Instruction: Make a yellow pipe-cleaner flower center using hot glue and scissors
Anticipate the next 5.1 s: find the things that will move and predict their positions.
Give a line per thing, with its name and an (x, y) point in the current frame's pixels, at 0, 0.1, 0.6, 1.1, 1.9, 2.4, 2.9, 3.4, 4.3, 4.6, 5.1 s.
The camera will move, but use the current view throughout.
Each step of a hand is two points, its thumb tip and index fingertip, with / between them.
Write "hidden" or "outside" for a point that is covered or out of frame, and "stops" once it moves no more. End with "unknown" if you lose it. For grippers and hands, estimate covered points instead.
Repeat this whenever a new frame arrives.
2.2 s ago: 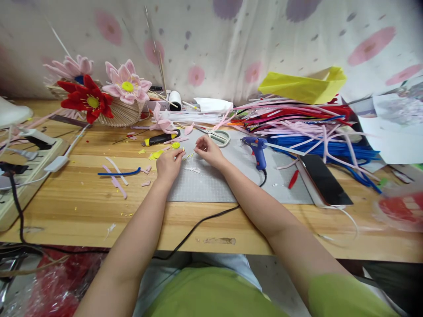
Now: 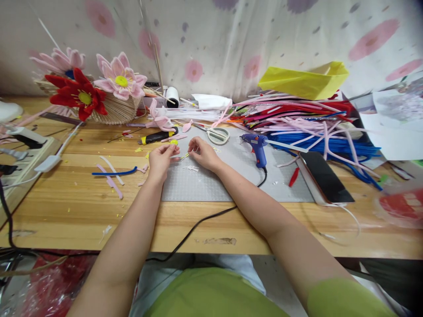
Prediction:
yellow pipe-cleaner flower center: (183, 158) (181, 157) (180, 157) (184, 153) (175, 146) (173, 148) (188, 154) (187, 155) (192, 152) stops
left hand: (178, 143)/(176, 146) (174, 141)/(173, 146) (174, 144)/(175, 148) (183, 154)/(184, 154) (175, 144)/(175, 145) (175, 143)/(174, 146) (185, 148)/(187, 149) (183, 151)/(186, 150) (192, 153)/(190, 154) (195, 154)/(193, 156) (197, 156)/(195, 158)
right hand: (190, 154)/(189, 148) (191, 155)/(187, 149) (188, 155)/(184, 152) (188, 153)/(183, 150) (180, 155)/(178, 142) (192, 143)/(194, 137) (195, 154)/(194, 138) (194, 165)/(181, 146) (194, 152)/(199, 141) stops

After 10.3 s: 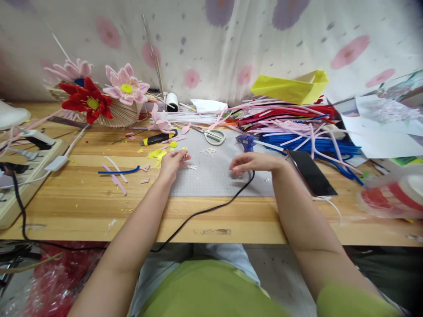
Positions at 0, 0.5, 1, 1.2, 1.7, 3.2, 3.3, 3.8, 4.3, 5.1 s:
blue hot glue gun: (247, 144) (248, 145) (229, 151) (222, 156) (221, 156) (252, 141) (249, 140) (250, 144) stops
yellow pipe-cleaner flower center: (185, 150) (188, 152) (190, 154) (191, 155) stops
left hand: (187, 149)/(187, 153) (191, 151)/(190, 155) (193, 152)/(192, 156) (194, 153)/(193, 157) (196, 153)/(193, 157) (196, 153)/(193, 158) (195, 153)/(193, 157) (196, 154)/(195, 157) (197, 155)/(195, 158) (199, 154)/(195, 158)
right hand: (234, 171)/(231, 171) (240, 155)/(246, 153) (222, 155)/(223, 158) (214, 162)/(216, 162) (213, 164)/(212, 161) (243, 143)/(247, 146) (241, 146)/(248, 146) (209, 154)/(213, 157) (194, 150)/(197, 154) (194, 154)/(197, 157)

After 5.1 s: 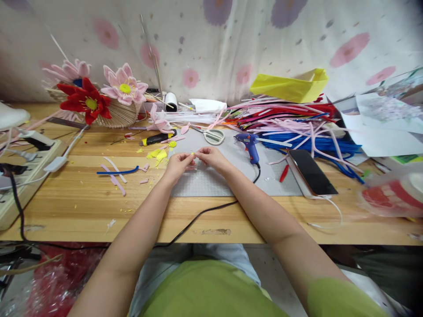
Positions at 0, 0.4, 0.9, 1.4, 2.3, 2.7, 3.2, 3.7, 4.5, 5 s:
yellow pipe-cleaner flower center: (193, 154) (192, 154) (192, 153) (193, 155) (194, 156) (195, 158) (195, 157) (186, 151) (180, 150) (186, 154)
left hand: (199, 154)/(195, 158) (199, 153)/(195, 158) (196, 153)/(193, 157) (198, 155)/(195, 159) (201, 160)/(199, 162) (203, 163)/(200, 165) (202, 162)/(202, 164) (192, 151)/(189, 154) (187, 151)/(184, 153) (191, 153)/(188, 156)
right hand: (193, 154)/(196, 157) (197, 146)/(197, 155) (204, 140)/(209, 149) (195, 151)/(199, 146) (191, 153)/(195, 149) (192, 157)/(194, 151) (193, 155)/(195, 150) (209, 135)/(215, 139) (215, 129)/(213, 123) (214, 133)/(213, 131)

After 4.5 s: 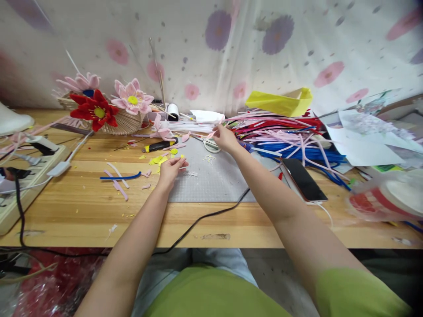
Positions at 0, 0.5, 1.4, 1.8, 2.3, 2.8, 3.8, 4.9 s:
white-handled scissors: (207, 142) (207, 140) (206, 156) (206, 167) (209, 167) (209, 167) (208, 166) (215, 145)
yellow pipe-cleaner flower center: (182, 158) (187, 161) (188, 160) (190, 161) (191, 162) (190, 163) (187, 161) (184, 158)
left hand: (189, 158)/(185, 160) (192, 160)/(189, 163) (193, 161)/(190, 162) (195, 163)/(192, 165) (196, 165)/(193, 165) (194, 165)/(192, 165) (191, 165)/(190, 165) (188, 159)/(185, 159)
right hand: (215, 138)/(213, 132) (213, 142)/(212, 140) (203, 162)/(207, 158) (203, 173)/(210, 171) (205, 175)/(213, 174) (205, 176)/(216, 173) (202, 173)/(215, 170) (219, 153)/(220, 150)

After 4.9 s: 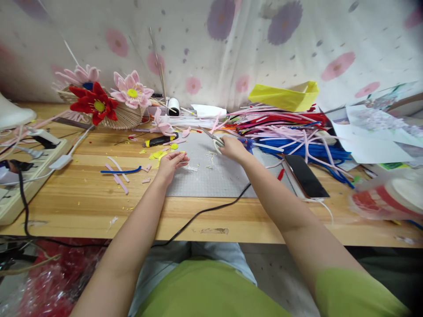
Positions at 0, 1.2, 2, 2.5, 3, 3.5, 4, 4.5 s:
yellow pipe-cleaner flower center: (184, 152) (197, 150) hidden hidden hidden hidden hidden hidden
left hand: (187, 153)/(185, 154) (197, 151)/(198, 151) (205, 154)/(208, 154) (204, 153)/(207, 153) (201, 152)/(205, 152) (198, 154)/(202, 154) (185, 146)/(188, 145) (199, 163)/(192, 150)
right hand: (220, 149)/(220, 145) (217, 155)/(214, 146) (224, 150)/(222, 148) (223, 150)/(221, 148) (213, 160)/(206, 150) (212, 159)/(205, 149) (207, 163)/(201, 150) (213, 159)/(205, 149)

